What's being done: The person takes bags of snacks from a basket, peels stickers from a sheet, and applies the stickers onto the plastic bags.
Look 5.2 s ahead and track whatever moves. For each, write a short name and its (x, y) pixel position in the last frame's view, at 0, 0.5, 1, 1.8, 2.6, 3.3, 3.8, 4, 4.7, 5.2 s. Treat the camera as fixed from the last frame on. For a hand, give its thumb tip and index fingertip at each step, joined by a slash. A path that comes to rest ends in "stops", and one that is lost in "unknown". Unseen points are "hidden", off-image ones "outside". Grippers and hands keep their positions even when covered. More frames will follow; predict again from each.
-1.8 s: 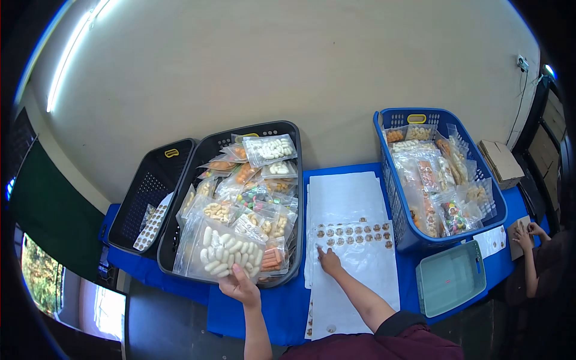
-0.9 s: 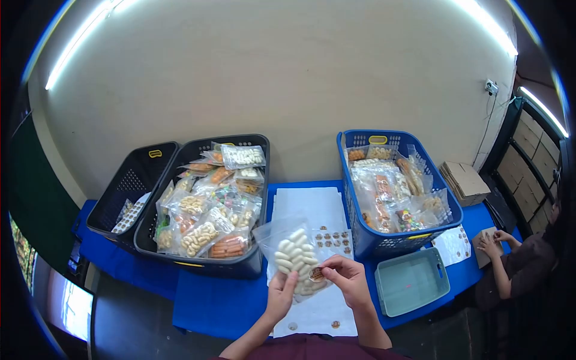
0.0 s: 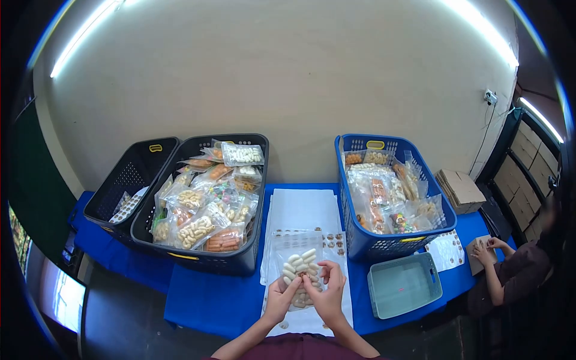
clear bag of white oblong snacks: (300, 270) (309, 274) (293, 272) (319, 285) (390, 284) (394, 282) (406, 280) (408, 282) (406, 278) (397, 282)
round brown sticker: (302, 276) (310, 281) (295, 277) (319, 288) (388, 288) (390, 285) (401, 284) (404, 287) (395, 288) (387, 289)
left hand: (300, 282)/(303, 274) (304, 287)/(307, 277) (287, 284)/(291, 278) (323, 287)/(325, 285) (409, 290)/(404, 284) (411, 280)/(408, 279) (415, 273)/(414, 271) (420, 262)/(421, 265) (432, 263)/(429, 265) (419, 259)/(416, 264)
right hand: (306, 279)/(320, 265) (313, 271)/(308, 266) (295, 280)/(294, 270) (330, 290)/(331, 279) (412, 280)/(410, 273) (420, 281)/(417, 271) (428, 281)/(427, 269) (428, 283)/(427, 272) (439, 274)/(439, 275) (439, 284)/(435, 281)

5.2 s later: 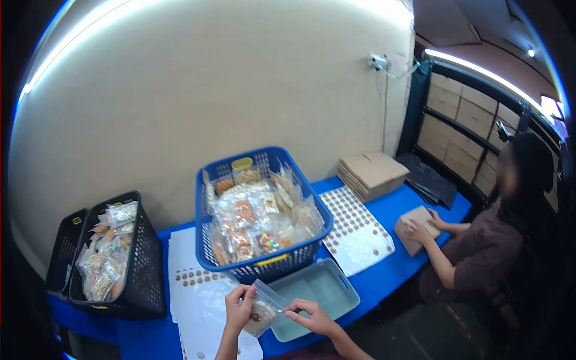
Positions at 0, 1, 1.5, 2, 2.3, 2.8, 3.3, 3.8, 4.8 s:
clear bag of white oblong snacks: (262, 310) (268, 339) (248, 325) (268, 288) (247, 284) (272, 229) (274, 238) stops
round brown sticker: (256, 317) hidden hidden hidden hidden (276, 226) (271, 237) stops
left hand: (253, 289)/(255, 294) (262, 331)/(260, 329) (234, 311)/(233, 312) (269, 314)/(247, 293) (241, 302)/(237, 291) (237, 302)/(238, 291) (229, 317)/(230, 310) (148, 308)/(150, 304) (110, 252)/(105, 242)
right hand: (289, 315)/(286, 310) (271, 333)/(275, 331) (268, 328)/(274, 327) (282, 298)/(278, 299) (266, 305)/(264, 292) (267, 273)/(262, 265) (274, 296)/(274, 299) (237, 309)/(237, 305) (222, 349)/(234, 341)

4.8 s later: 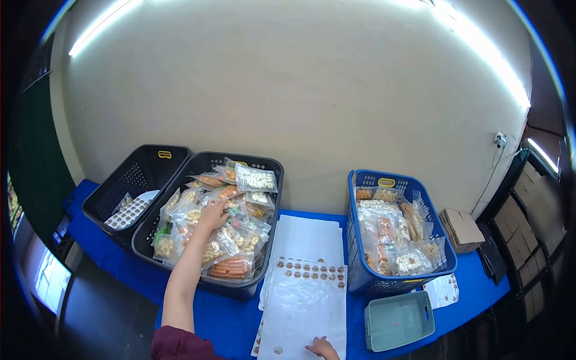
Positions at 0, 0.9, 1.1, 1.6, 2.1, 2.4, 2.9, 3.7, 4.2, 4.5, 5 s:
clear bag of multicolored candies: (236, 212) (310, 304) (305, 337) (298, 314) (309, 322) (300, 321) (219, 264) (210, 252) (211, 253) stops
left hand: (228, 216)/(225, 203) (301, 313)/(302, 304) (299, 340)/(303, 331) (290, 325)/(292, 319) (300, 321)/(303, 318) (295, 327)/(296, 321) (218, 274)/(217, 266) (211, 264)/(203, 255) (211, 265)/(204, 256) (217, 262)/(213, 254) (215, 266)/(209, 257)
right hand: (303, 348)/(315, 342) (308, 348)/(315, 342) (323, 342)/(311, 340) (297, 340)/(295, 330) (309, 340)/(307, 332) (304, 334)/(299, 336) (291, 304)/(289, 303) (286, 282)/(292, 269) stops

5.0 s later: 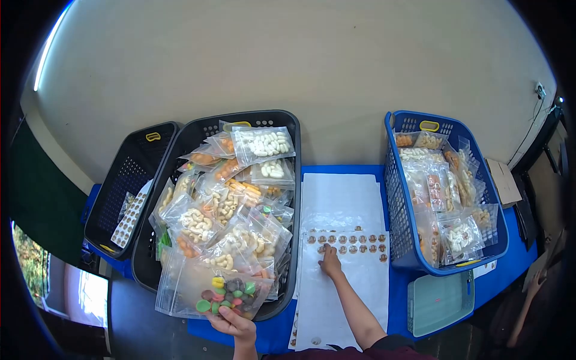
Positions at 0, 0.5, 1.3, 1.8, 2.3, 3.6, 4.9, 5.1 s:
clear bag of multicolored candies: (217, 291) (217, 291) (217, 291) (217, 291) (217, 292) (336, 338) (335, 344) (336, 345)
round brown sticker: (321, 249) (321, 249) (321, 249) (322, 249) (323, 259) (368, 347) (340, 346) (341, 350)
left hand: (221, 307)/(211, 293) (220, 307)/(213, 296) (221, 308)/(213, 295) (221, 307)/(219, 298) (224, 309)/(214, 294) (331, 346)/(334, 333) (336, 352)/(337, 336) (333, 351)/(336, 336)
right hand: (319, 263)/(326, 246) (319, 263)/(326, 247) (319, 263)/(327, 247) (320, 263)/(325, 248) (323, 267)/(321, 259) (380, 355)/(381, 346) (348, 352)/(361, 337) (351, 357)/(362, 345)

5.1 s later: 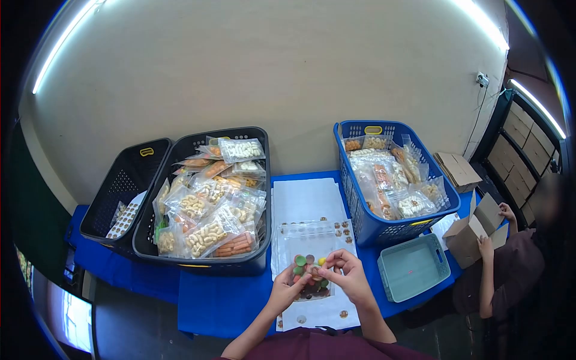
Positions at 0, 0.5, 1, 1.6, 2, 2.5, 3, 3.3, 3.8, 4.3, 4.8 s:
clear bag of multicolored candies: (309, 266) (308, 269) (309, 271) (331, 276) (361, 277) (403, 282) (417, 295) (418, 298) (405, 297) (396, 298) (411, 298)
round brown sticker: (314, 270) (312, 273) (314, 274) (333, 278) (362, 280) (402, 286) (417, 297) (418, 303) (405, 302) (396, 301) (411, 299)
left hand: (309, 275)/(309, 265) (305, 275)/(305, 264) (311, 279)/(308, 266) (330, 279)/(328, 271) (358, 282)/(356, 273) (401, 285)/(398, 280) (416, 293)/(413, 290) (419, 299)/(412, 293) (402, 300)/(397, 295) (393, 298)/(388, 294) (408, 303)/(402, 297)
right hand: (323, 271)/(329, 260) (320, 273)/(330, 263) (323, 273)/(332, 265) (336, 284)/(358, 258) (368, 280)/(372, 265) (408, 279)/(406, 280) (422, 289)/(419, 290) (422, 293)/(419, 293) (412, 297)/(409, 293) (403, 298)/(399, 295) (417, 296)/(412, 294)

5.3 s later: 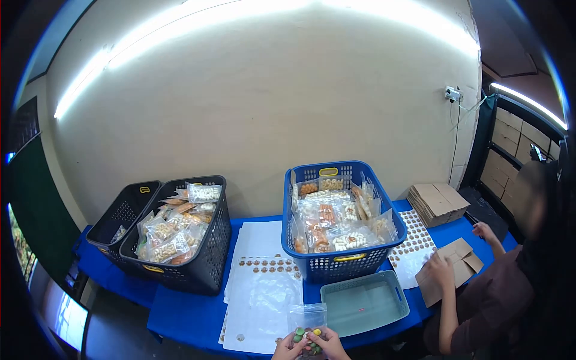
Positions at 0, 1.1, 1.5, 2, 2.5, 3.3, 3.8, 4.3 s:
clear bag of multicolored candies: (308, 334) (316, 329) (313, 328) (305, 338) (285, 342) (275, 342) (297, 337) (280, 325)
left hand: (304, 340)/(304, 333) (313, 332)/(314, 329) (305, 328)/(306, 322) (299, 323)/(300, 326) (289, 325)/(285, 330) (282, 321)/(287, 330) (292, 332)/(294, 329) (258, 308)/(260, 311)
right hand: (312, 334)/(310, 331) (318, 334)/(319, 327) (320, 330)/(319, 327) (319, 336)/(323, 325) (300, 340)/(304, 339) (290, 337)/(291, 333) (301, 333)/(307, 333) (298, 338)/(307, 338)

